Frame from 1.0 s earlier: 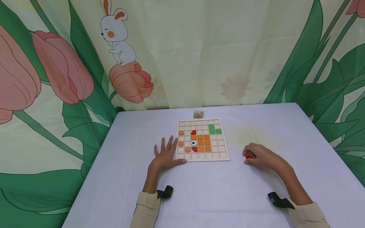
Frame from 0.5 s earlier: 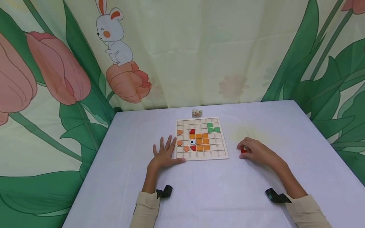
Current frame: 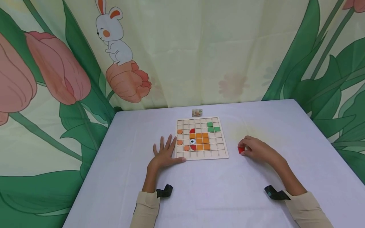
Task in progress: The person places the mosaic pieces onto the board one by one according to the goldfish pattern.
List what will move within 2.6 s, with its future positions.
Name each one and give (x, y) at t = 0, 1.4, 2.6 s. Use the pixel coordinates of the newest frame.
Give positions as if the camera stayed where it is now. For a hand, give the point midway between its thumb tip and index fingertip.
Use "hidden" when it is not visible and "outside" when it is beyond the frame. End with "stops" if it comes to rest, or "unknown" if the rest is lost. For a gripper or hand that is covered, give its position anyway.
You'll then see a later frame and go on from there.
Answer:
red mosaic piece: (241, 150) (218, 145) (213, 146)
right hand: (243, 152) (218, 149) (214, 149)

